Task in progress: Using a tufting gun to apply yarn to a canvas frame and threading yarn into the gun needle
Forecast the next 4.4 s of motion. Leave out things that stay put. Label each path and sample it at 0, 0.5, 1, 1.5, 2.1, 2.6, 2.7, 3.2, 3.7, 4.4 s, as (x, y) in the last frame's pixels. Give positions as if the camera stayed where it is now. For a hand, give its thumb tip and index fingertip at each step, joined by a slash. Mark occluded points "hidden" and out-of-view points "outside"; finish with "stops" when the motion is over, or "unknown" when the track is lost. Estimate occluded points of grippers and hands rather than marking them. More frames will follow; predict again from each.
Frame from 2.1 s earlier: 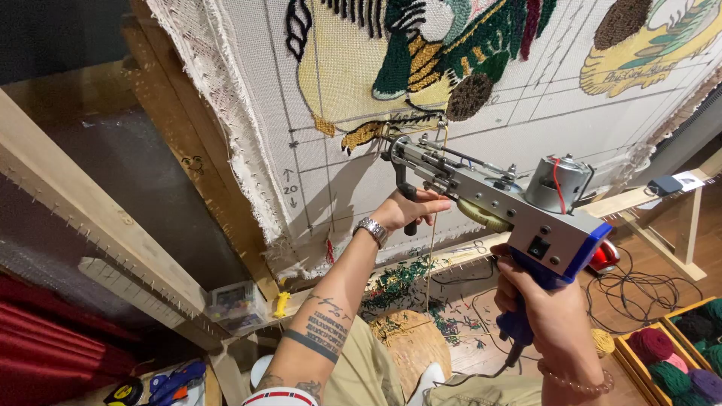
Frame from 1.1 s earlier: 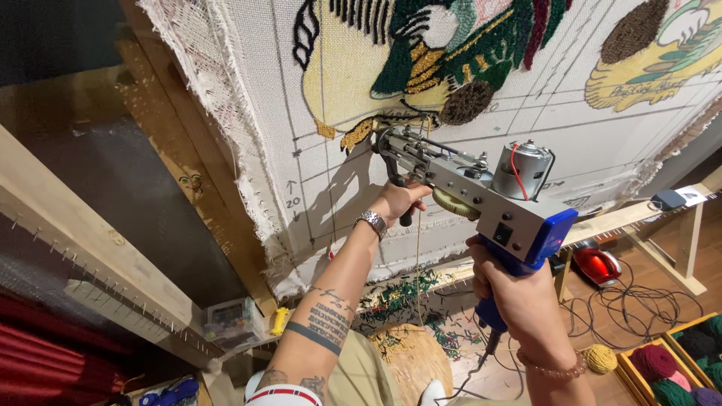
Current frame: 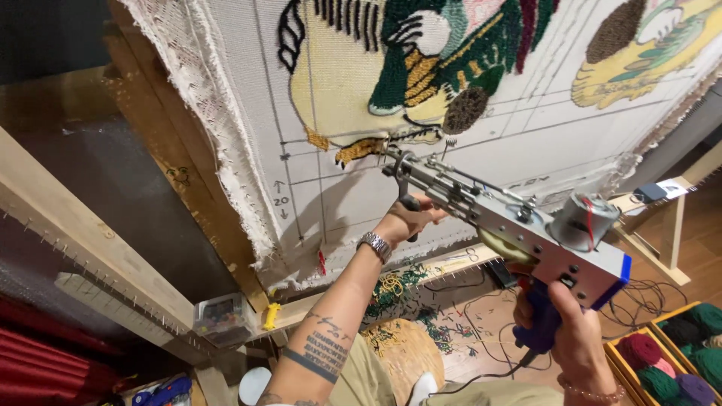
silver and blue tufting gun: (525, 237) (492, 314) (459, 364) (442, 370) (433, 357) stops
strand of yellow yarn: hidden hidden hidden (541, 342) (359, 293) (362, 269) (365, 267) (439, 260) (451, 248) (481, 289)
left hand: (445, 210)/(435, 224) (394, 295)/(398, 314) (378, 367)/(378, 359) (371, 381)/(359, 363) (310, 304)/(318, 302) (331, 267)/(335, 265) (339, 264)/(342, 263) (446, 259)/(446, 245) (455, 233)/(459, 229) (490, 278)/(495, 265)
right hand: (553, 282)/(518, 269) (542, 360)/(542, 327) outside/(500, 383) (508, 384)/(498, 366) (404, 289)/(405, 290) (395, 281)/(395, 279) (392, 274)/(393, 275) (440, 259)/(438, 255) (449, 293)/(443, 274) (489, 256)/(488, 274)

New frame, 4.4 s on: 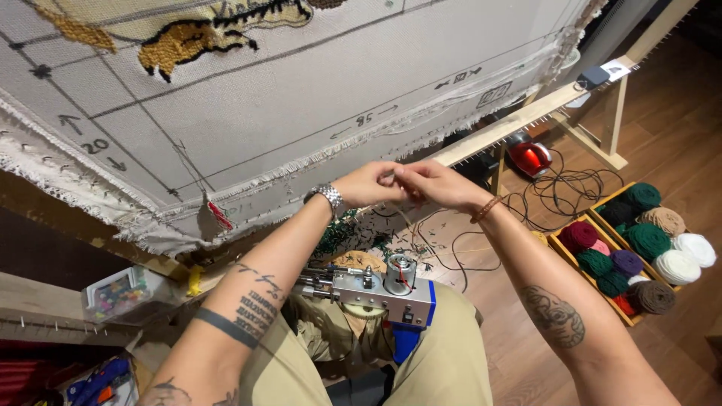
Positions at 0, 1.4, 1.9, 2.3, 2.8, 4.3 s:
strand of yellow yarn: (404, 212) (471, 205) (394, 209) (410, 196) (406, 193) (316, 250)
wire needle threader with red tassel: (212, 208) (212, 208) (212, 208) (212, 208) hidden (213, 228)
left hand: (405, 199)/(412, 182) (387, 169)/(390, 169) (393, 185)/(397, 183) (413, 198)/(416, 195) (322, 203)/(328, 198) (162, 164)/(155, 157)

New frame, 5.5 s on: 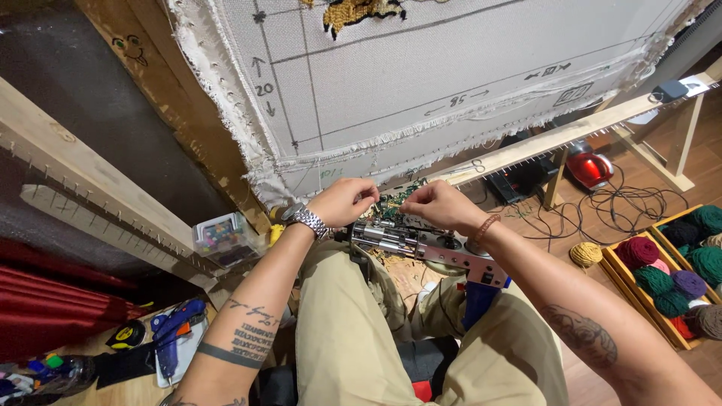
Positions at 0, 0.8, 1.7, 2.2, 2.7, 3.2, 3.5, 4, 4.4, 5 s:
strand of yellow yarn: (397, 210) (371, 203) (342, 208) (331, 218) (330, 211) (351, 206) (346, 205) (347, 204) (336, 209) (334, 209)
left hand: (373, 200)/(375, 203) (366, 198)/(370, 199) (323, 232)/(328, 224) (324, 229)/(324, 219) (328, 219)/(324, 205) (342, 213)/(344, 204) (341, 216)/(342, 194) (344, 210)/(349, 199) (333, 211)/(333, 209) (326, 214)/(328, 212)
right hand: (403, 208)/(403, 214) (379, 208)/(374, 205) (344, 201)/(345, 201) (338, 215)/(337, 216) (334, 204)/(337, 210) (356, 185)/(353, 183) (351, 202)/(346, 202) (349, 202)/(345, 201) (338, 208)/(338, 207) (337, 204)/(336, 204)

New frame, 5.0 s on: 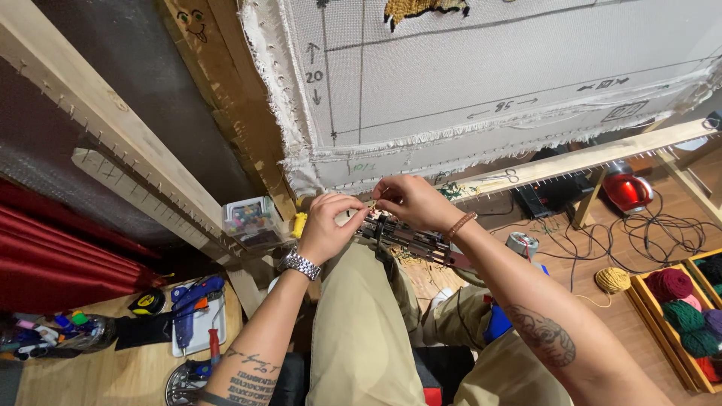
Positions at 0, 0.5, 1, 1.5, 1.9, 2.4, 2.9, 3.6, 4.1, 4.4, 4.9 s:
silver and blue tufting gun: (453, 256) (453, 256) (453, 256) (453, 256) (453, 256) (453, 256) (501, 268) (516, 275) (519, 273) (534, 273) (639, 295)
strand of yellow yarn: (372, 208) (365, 214) (373, 211) hidden hidden hidden (429, 211) (443, 212) (449, 216) hidden hidden
wire needle threader with red tassel: hidden hidden (336, 231) (333, 207) (373, 154) (368, 154) stops
left hand: (364, 212)/(365, 210) (349, 232)/(359, 216) (325, 240)/(327, 238) (313, 214)/(316, 209) (354, 169)/(355, 161) (374, 222)/(362, 198) (390, 258)/(388, 243) (390, 256)/(387, 244) (392, 256)/(388, 243) (397, 260)/(394, 245) (429, 257)/(427, 243)
right hand: (377, 204)/(375, 203) (369, 212)/(368, 212) (377, 214)/(376, 209) (368, 197)/(367, 187) (383, 129)/(382, 128) (393, 112)/(399, 107) (436, 226)/(435, 229) (457, 228)/(459, 227) (462, 229)/(462, 226) (518, 212)/(502, 232) (569, 322)/(571, 283)

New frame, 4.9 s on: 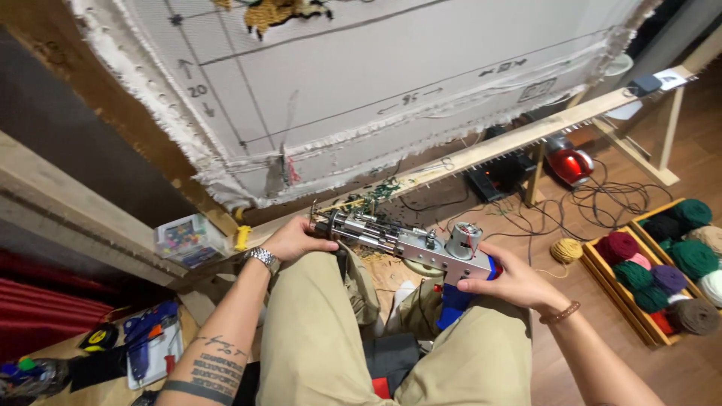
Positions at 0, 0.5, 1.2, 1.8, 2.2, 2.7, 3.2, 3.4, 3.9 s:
silver and blue tufting gun: (429, 250) (457, 169) (465, 87) (425, 42) (405, 30) (379, 10) (344, 6) (333, 9) (328, 4)
strand of yellow yarn: hidden hidden (378, 45) (369, 124) (363, 122) (356, 117) (349, 111) (349, 113) (346, 108)
left hand: (336, 250)/(335, 237) (333, 162)/(336, 163) (360, 132)/(363, 116) (376, 87)/(375, 90) (365, 77)/(365, 82) (355, 69)/(356, 76) (342, 60)/(342, 66) (339, 63)/(338, 66) (337, 60)/(334, 62)
right hand: (453, 292)/(462, 256) (495, 221)/(495, 188) (481, 170)/(485, 178) (442, 130)/(442, 128) (424, 119)/(431, 117) (402, 105)/(405, 112) (365, 98)/(362, 95) (348, 97)/(358, 108) (343, 90)/(357, 100)

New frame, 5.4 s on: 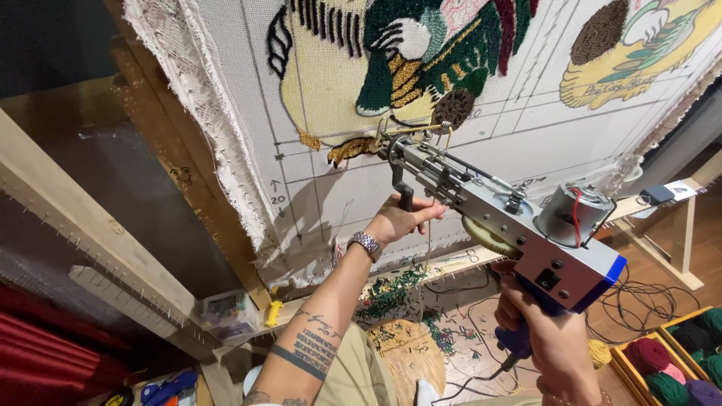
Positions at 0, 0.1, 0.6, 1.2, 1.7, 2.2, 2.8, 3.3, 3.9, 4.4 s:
silver and blue tufting gun: (508, 229) (506, 233) (483, 225) (460, 205) (434, 194) (435, 187) (460, 197) (514, 222) (488, 222) (473, 208)
strand of yellow yarn: (429, 239) (426, 245) (414, 247) (404, 236) (397, 226) (404, 223) (413, 219) (426, 236) (420, 246) (412, 238)
left hand: (443, 209)/(444, 216) (443, 216)/(440, 218) (431, 216)/(430, 216) (419, 199)/(422, 206) (402, 187)/(401, 187) (402, 177)/(398, 176) (418, 189)/(416, 182) (446, 209)/(449, 213) (434, 217)/(438, 219) (426, 205)/(428, 211)
right hand: (504, 280)/(498, 273) (502, 286)/(500, 280) (482, 281)/(476, 271) (457, 254)/(454, 249) (431, 246)/(425, 235) (430, 238)/(428, 224) (451, 242)/(448, 233) (508, 277)/(503, 272) (488, 279)/(487, 274) (469, 261)/(469, 259)

